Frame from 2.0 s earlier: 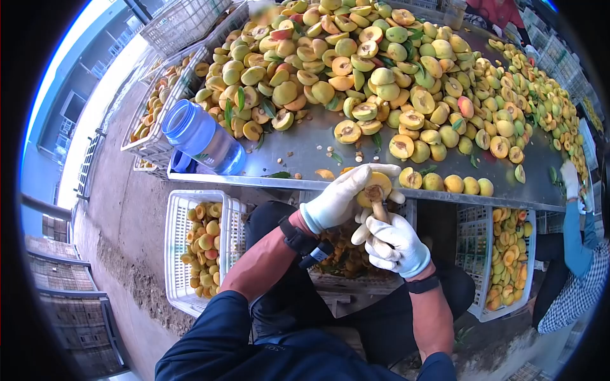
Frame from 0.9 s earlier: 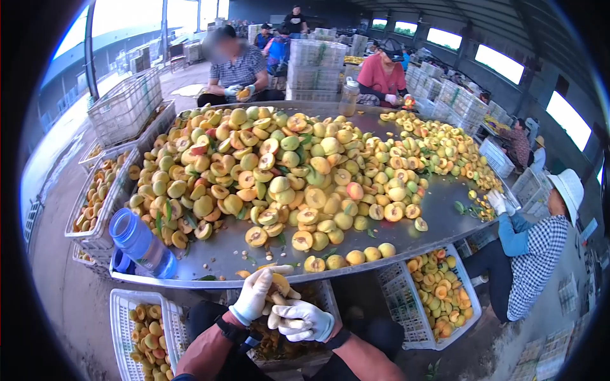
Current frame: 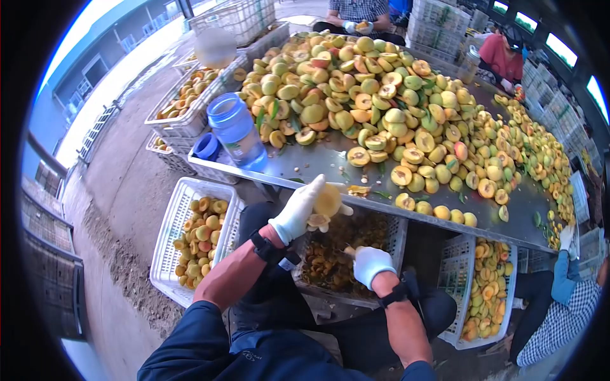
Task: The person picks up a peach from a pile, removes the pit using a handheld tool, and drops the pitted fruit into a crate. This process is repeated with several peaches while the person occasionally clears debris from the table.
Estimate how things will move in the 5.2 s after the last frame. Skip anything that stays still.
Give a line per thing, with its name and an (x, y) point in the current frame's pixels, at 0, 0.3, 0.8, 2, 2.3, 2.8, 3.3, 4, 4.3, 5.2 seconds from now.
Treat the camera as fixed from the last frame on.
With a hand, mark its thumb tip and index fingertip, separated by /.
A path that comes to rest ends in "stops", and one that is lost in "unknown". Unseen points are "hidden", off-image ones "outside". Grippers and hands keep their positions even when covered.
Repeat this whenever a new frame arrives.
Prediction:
wooden-handled pitting tool: (350, 251) (374, 253) (362, 251) (384, 215) (382, 213) (375, 208) (373, 210) (368, 218) (365, 209) (367, 203)
yellow peach half: (327, 200) (350, 233) hidden hidden hidden hidden hidden hidden hidden hidden
yellow peach half: (358, 156) (358, 156) (358, 156) (370, 173) (373, 189) (367, 188) (367, 194) (368, 199) (367, 192) (364, 187)
left hand: (321, 173)/(344, 187) (359, 245)/(365, 208) (255, 200)/(240, 197) (366, 179)/(366, 177) (368, 198)/(372, 192) (362, 165)/(384, 179) (360, 177)/(380, 190) (366, 182)/(377, 200) (360, 175)/(373, 184) (355, 172)/(372, 178)
right hand: (352, 258)/(359, 259) (381, 266)/(384, 265) (367, 261)/(371, 262) (377, 222)/(380, 229) (372, 218)/(375, 225) (365, 212)/(368, 219) (366, 213)/(370, 220) (359, 221)/(366, 223) (354, 215)/(359, 217) (356, 213)/(363, 209)

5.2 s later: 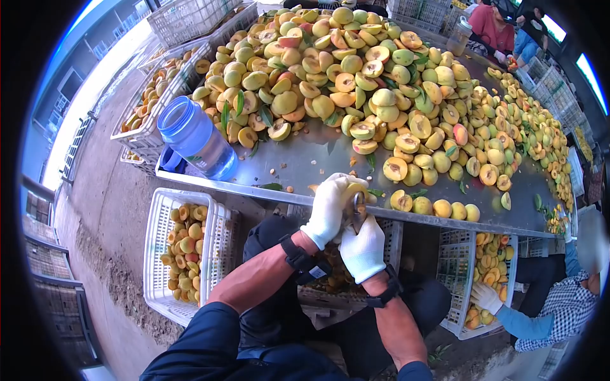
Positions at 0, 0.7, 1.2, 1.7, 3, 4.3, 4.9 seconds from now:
wooden-handled pitting tool: (358, 211) (373, 223) (376, 225) (400, 206) (388, 217) (357, 236) (370, 233)
yellow peach half: (354, 196) (371, 204) (388, 203) (378, 207) (371, 216) (354, 219) (366, 206)
left hand: (341, 178)/(362, 181) (370, 191)/(386, 188) (386, 214)/(393, 179) (383, 208)/(383, 192) (374, 199)/(375, 214) (364, 197)/(365, 219) (372, 205)/(372, 181)
right hand: (346, 224)/(353, 219) (359, 230)/(362, 231) (363, 231)/(359, 233) (386, 206)/(382, 212) (373, 229)/(368, 224) (353, 244)/(358, 244) (353, 247)/(348, 249)

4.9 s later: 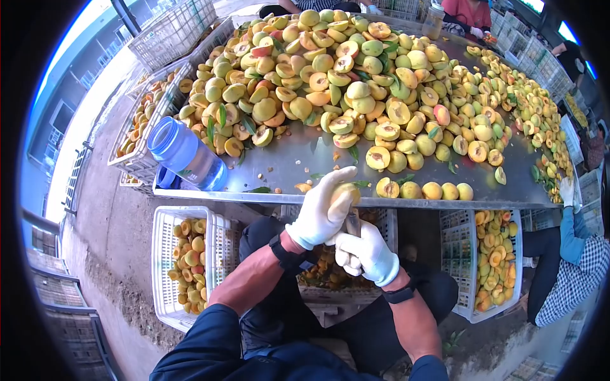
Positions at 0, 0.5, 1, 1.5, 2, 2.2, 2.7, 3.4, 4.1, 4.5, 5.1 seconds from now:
wooden-handled pitting tool: (352, 222) (354, 221) (349, 232) (340, 222) (345, 226) (343, 228) (338, 227) (343, 229) (341, 239) (331, 257) (331, 250)
yellow peach half: (345, 195) (352, 200) (345, 210) (338, 200) (339, 199) (335, 204) (340, 204) (346, 209) (345, 215) (338, 227) (202, 239)
left hand: (349, 193)/(348, 171) (350, 191)/(358, 193) (354, 205)/(349, 208) (340, 184)/(349, 190) (348, 196)/(345, 181) (347, 202)/(343, 183) (338, 187)/(342, 198) (339, 192)/(360, 193) (341, 200)/(354, 214) (337, 200)/(354, 219) (196, 227)/(208, 217)
right hand: (336, 237)/(333, 240) (342, 239)/(329, 249) (345, 245)/(328, 256) (334, 235)/(317, 242) (331, 240)/(323, 243) (328, 245)/(317, 251) (325, 238)/(316, 243) (338, 243)/(320, 256) (340, 249)/(328, 267) (326, 277)/(319, 284) (345, 259)/(346, 258)

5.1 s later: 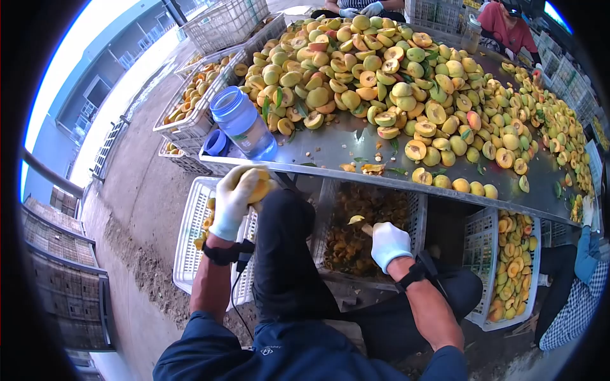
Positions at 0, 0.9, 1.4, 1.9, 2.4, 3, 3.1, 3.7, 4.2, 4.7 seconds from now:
wooden-handled pitting tool: (365, 228) (370, 248) (365, 257) (362, 263) (391, 236) (412, 178) (412, 178) (395, 184) (393, 182) (387, 186)
yellow peach half: (416, 150) (416, 150) (416, 150) (416, 150) (411, 151) (384, 180) (385, 177) (385, 162) (387, 166) (382, 167)
left hand: (255, 172)/(263, 170) (374, 171)/(362, 174) (384, 225)/(372, 216) (422, 151)/(403, 143) (415, 158)/(411, 148) (379, 151)/(393, 178) (379, 149)/(397, 169) (379, 138)/(400, 151) (376, 148)/(398, 155) (376, 149)/(397, 157)
right hand: (377, 238)/(378, 237) (385, 255)/(382, 254) (381, 264)/(379, 263) (363, 264)/(364, 264) (398, 247)/(401, 246) (394, 188)/(390, 189) (394, 183)/(390, 185) (384, 185)/(383, 192) (380, 183)/(383, 195) (374, 189)/(380, 199)

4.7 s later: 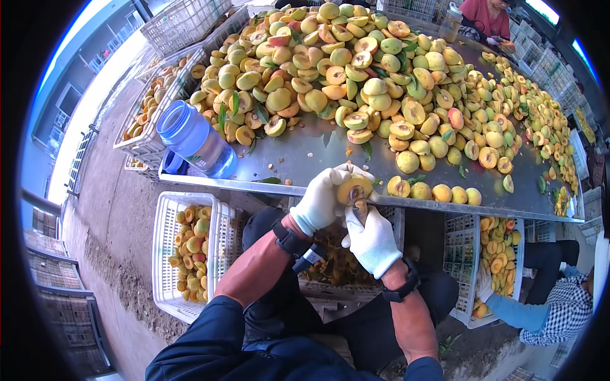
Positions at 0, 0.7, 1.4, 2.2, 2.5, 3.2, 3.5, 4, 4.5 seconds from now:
wooden-handled pitting tool: (360, 208) (360, 204) (355, 210) (358, 210) (360, 220) (347, 242) (352, 243) (378, 244) (355, 251)
yellow peach half: (354, 190) (354, 186) (358, 186) (357, 188) (359, 197) (352, 226) (346, 218) hidden hidden
left hand: (345, 170)/(371, 176) (344, 170)/(365, 171) (353, 172)/(366, 176) (364, 188)/(368, 164) (365, 191)/(368, 179) (357, 214)/(362, 222) (353, 198)/(367, 212) (349, 246)/(371, 234) (199, 241)/(193, 228)
right hand: (345, 214)/(352, 221) (344, 209)/(346, 217) (341, 216)/(337, 221) (358, 213)/(338, 231) (349, 225)/(339, 236) (343, 254)/(331, 275) (345, 255)/(334, 273) (385, 258)/(387, 256) (366, 265)/(367, 259)

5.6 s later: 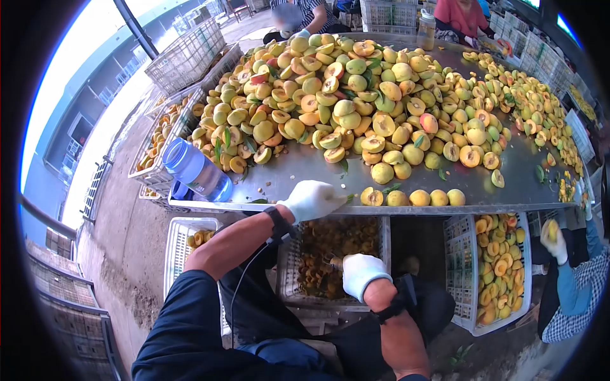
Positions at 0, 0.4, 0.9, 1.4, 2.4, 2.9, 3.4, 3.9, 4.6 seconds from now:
wooden-handled pitting tool: (336, 262) (330, 282) (331, 277) (345, 245) (343, 216) (344, 215) (340, 215) stops
yellow peach half: (335, 154) (335, 154) (342, 151) (336, 167) (334, 199) (332, 201) (334, 194) (333, 195) (332, 199)
left hand: (344, 202)/(330, 206) (339, 238)/(343, 229) (351, 153)/(338, 154) (339, 169)/(340, 167) (328, 174)/(341, 191) (326, 175)/(343, 194) (324, 169)/(344, 184) (327, 178)/(342, 189) (324, 179)/(343, 195)
right hand: (349, 275)/(349, 272) (341, 294)/(344, 292) (339, 286)/(342, 285) (347, 255)/(356, 257) (334, 226)/(339, 229) (336, 217)/(342, 224) (330, 222)/(334, 226) (323, 221)/(326, 221) (325, 225)/(329, 225)

